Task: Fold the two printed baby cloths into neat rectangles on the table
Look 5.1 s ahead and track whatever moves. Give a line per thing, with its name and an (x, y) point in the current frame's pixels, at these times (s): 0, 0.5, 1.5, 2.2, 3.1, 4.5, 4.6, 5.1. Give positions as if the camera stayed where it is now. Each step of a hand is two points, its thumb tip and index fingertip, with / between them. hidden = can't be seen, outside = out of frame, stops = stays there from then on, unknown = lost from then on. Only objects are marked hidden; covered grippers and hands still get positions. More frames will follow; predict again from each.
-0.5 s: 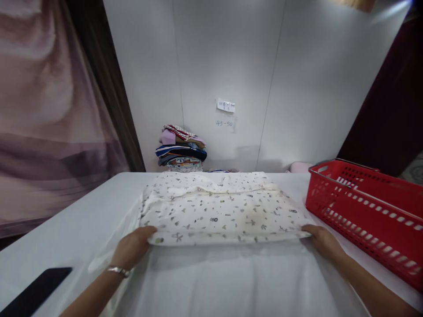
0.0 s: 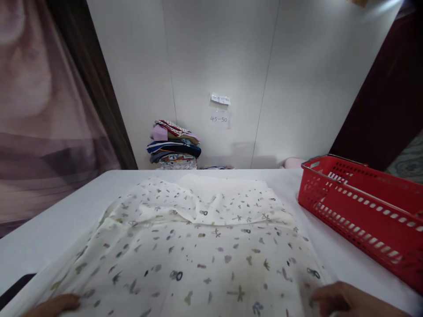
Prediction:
white printed baby cloth: (208, 230) (202, 240) (197, 230) (188, 265) (193, 255) (192, 259) stops

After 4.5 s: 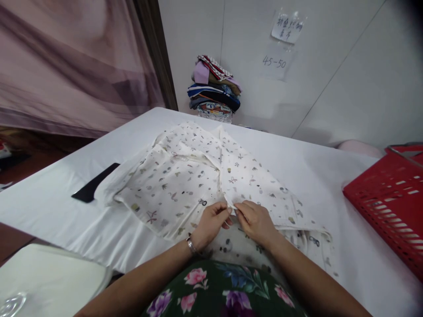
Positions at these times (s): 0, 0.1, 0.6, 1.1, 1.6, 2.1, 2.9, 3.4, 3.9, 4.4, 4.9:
white printed baby cloth: (215, 194) (215, 194) (214, 194) (214, 194) (209, 194) (224, 198) (233, 195) (230, 197) (223, 206) (242, 206) (254, 199)
left hand: (234, 210)/(233, 215) (234, 211)/(233, 216) (233, 213)/(234, 216) (234, 206)/(232, 214) (234, 194)/(229, 195) (240, 171)/(236, 171) (237, 154)/(241, 155) (240, 144)/(243, 144) (241, 143)/(243, 142) (282, 112)/(281, 112) unknown
right hand: (238, 212)/(234, 209) (238, 213)/(233, 210) (238, 215)/(232, 209) (235, 218)/(234, 215) (260, 218)/(254, 208) (323, 237)/(323, 222) (341, 241)/(327, 231) (317, 259)/(305, 248) (305, 261)/(297, 248) (354, 238)/(343, 237) (353, 230)/(344, 234)

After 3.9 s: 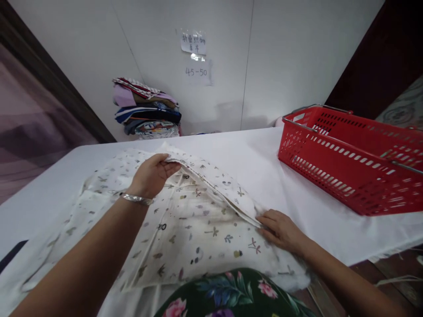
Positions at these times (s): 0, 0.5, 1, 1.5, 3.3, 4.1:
white printed baby cloth: (172, 225) (190, 215) (212, 200) (232, 193) (193, 208) (186, 193)
left hand: (169, 158)/(170, 156) (193, 119)/(193, 119) unknown
right hand: (263, 230)/(256, 223) (283, 193)/(280, 196) (287, 187)/(285, 192) (289, 191)/(285, 190) (271, 167)/(269, 166) (224, 155)/(223, 158)

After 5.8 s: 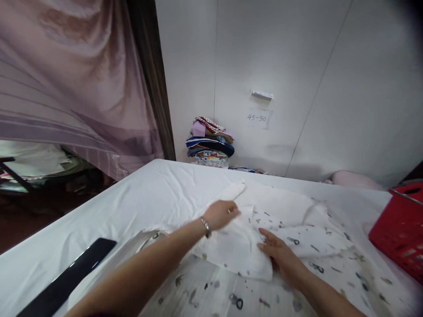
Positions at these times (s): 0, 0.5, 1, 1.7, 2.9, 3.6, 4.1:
white printed baby cloth: (241, 260) (243, 256) (247, 269) (249, 274) (249, 315) (234, 252) (238, 243)
left hand: (239, 215)/(237, 215) (223, 194)/(222, 193) (229, 203)/(225, 199) (214, 172)/(213, 170) (237, 248)/(241, 249) unknown
right hand: (260, 244)/(259, 230) (266, 249)/(261, 233) (267, 248)/(260, 235) (265, 271)/(255, 248) (241, 241)/(250, 256) (267, 212)/(268, 215) (276, 200)/(275, 202)

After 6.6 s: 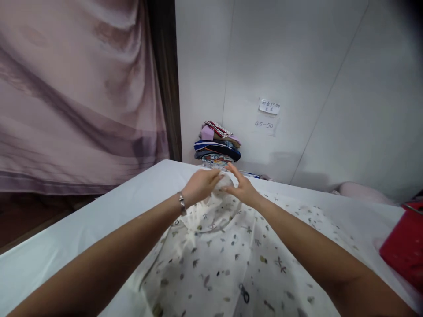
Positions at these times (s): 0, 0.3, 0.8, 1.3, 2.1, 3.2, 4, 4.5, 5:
white printed baby cloth: (241, 255) (243, 283) (252, 296) (273, 316) outside (244, 270) (192, 225) (189, 232) (188, 234)
left hand: (220, 175)/(220, 180) (218, 191)/(221, 192) (176, 232)/(177, 215) (170, 304)/(180, 307) (189, 292)/(191, 294) (73, 220)/(82, 218) (88, 217)/(82, 226) (90, 224)/(90, 231) (86, 227)/(88, 231)
right hand: (226, 187)/(227, 167) (235, 190)/(231, 191) (292, 221)/(286, 214) (312, 217)/(311, 216) (322, 212)/(323, 210) (269, 145)/(270, 147) (197, 147)/(198, 140) (184, 179)/(186, 173) (167, 197)/(164, 195)

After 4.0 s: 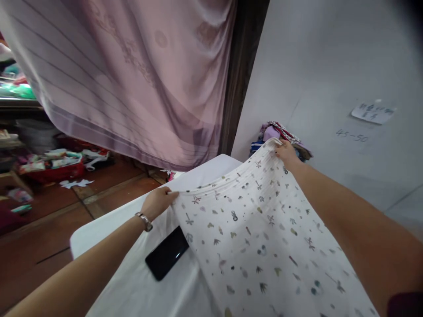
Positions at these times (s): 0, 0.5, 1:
white printed baby cloth: (268, 242) (255, 244) (253, 245)
left hand: (178, 194)/(172, 200) (175, 199)/(173, 204) (172, 201)/(172, 203)
right hand: (275, 150)/(277, 141) (247, 180)/(249, 173) (228, 193)/(225, 189)

